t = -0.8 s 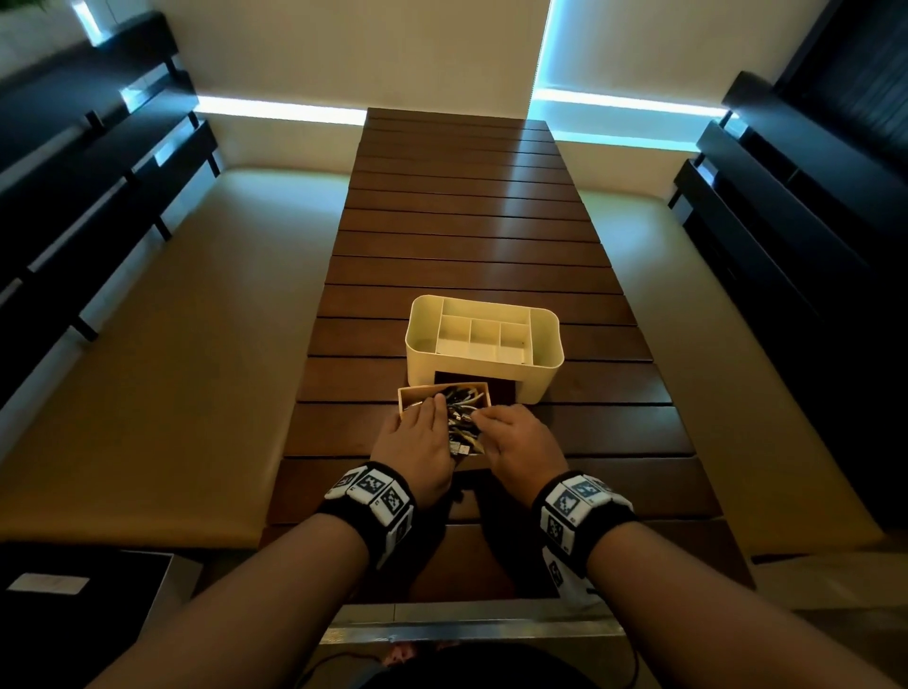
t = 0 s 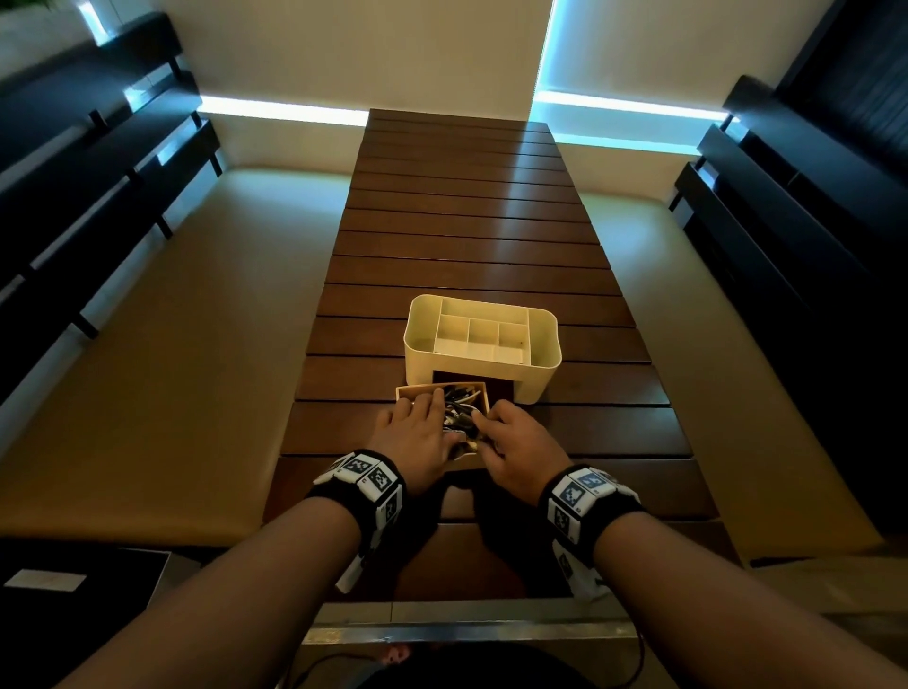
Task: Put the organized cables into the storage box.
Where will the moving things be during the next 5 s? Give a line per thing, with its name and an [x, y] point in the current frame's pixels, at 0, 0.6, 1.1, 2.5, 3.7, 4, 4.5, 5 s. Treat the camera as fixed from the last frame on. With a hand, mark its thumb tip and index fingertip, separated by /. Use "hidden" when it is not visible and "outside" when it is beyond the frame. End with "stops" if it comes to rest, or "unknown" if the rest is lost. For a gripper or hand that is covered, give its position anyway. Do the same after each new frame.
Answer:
cream plastic organizer box: [482, 345] [482, 345] [482, 345] [482, 345] [482, 345] [482, 345] [467, 362] [465, 362]
small tan drawer: [444, 425] [444, 422] [443, 424] [446, 425] [465, 437] stops
bunch of coiled cables: [458, 416] [458, 413] [439, 416] [455, 422] [468, 430] [468, 430] [457, 435] [472, 430]
left hand: [458, 429]/[440, 388] [462, 439]/[440, 388] [432, 434]/[427, 381] [433, 451]/[445, 403] [451, 447]/[464, 399] [457, 446]/[463, 416] [472, 430]/[471, 351] [474, 437]/[468, 352]
right hand: [476, 443]/[470, 416] [452, 427]/[459, 380] [446, 439]/[452, 396] [480, 395]/[475, 383] [481, 444]/[479, 424] [490, 460]/[476, 433] [487, 461]/[470, 424] [487, 449]/[492, 411]

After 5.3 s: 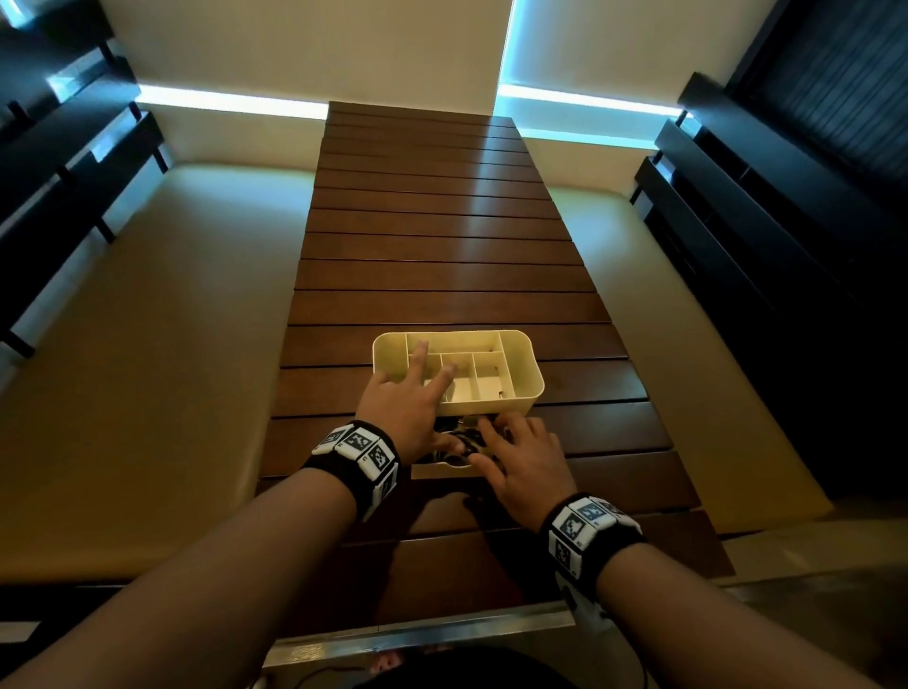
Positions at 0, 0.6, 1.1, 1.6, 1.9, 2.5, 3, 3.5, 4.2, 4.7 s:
cream plastic organizer box: [458, 374] [459, 384] [458, 387] [468, 390] [459, 387] [456, 385] [455, 387] [450, 386] [450, 378] [450, 372]
small tan drawer: [453, 452] [453, 455] [452, 454] [452, 458] [444, 450] [456, 444] [456, 441] [455, 440] [451, 436] [450, 430]
left hand: [463, 442]/[455, 359] [468, 451]/[454, 361] [459, 445]/[448, 368] [453, 434]/[449, 385] [448, 430]/[441, 377] [448, 444]/[440, 379] [444, 438]/[439, 380] [446, 436]/[440, 379] [425, 438]/[410, 342] [424, 431]/[407, 342]
right hand: [474, 458]/[480, 422] [471, 449]/[474, 420] [473, 467]/[480, 431] [473, 465]/[481, 454] [467, 456]/[477, 449] [480, 451]/[492, 423] [476, 437]/[483, 391] [475, 444]/[474, 374] [480, 438]/[479, 372] [485, 432]/[483, 378]

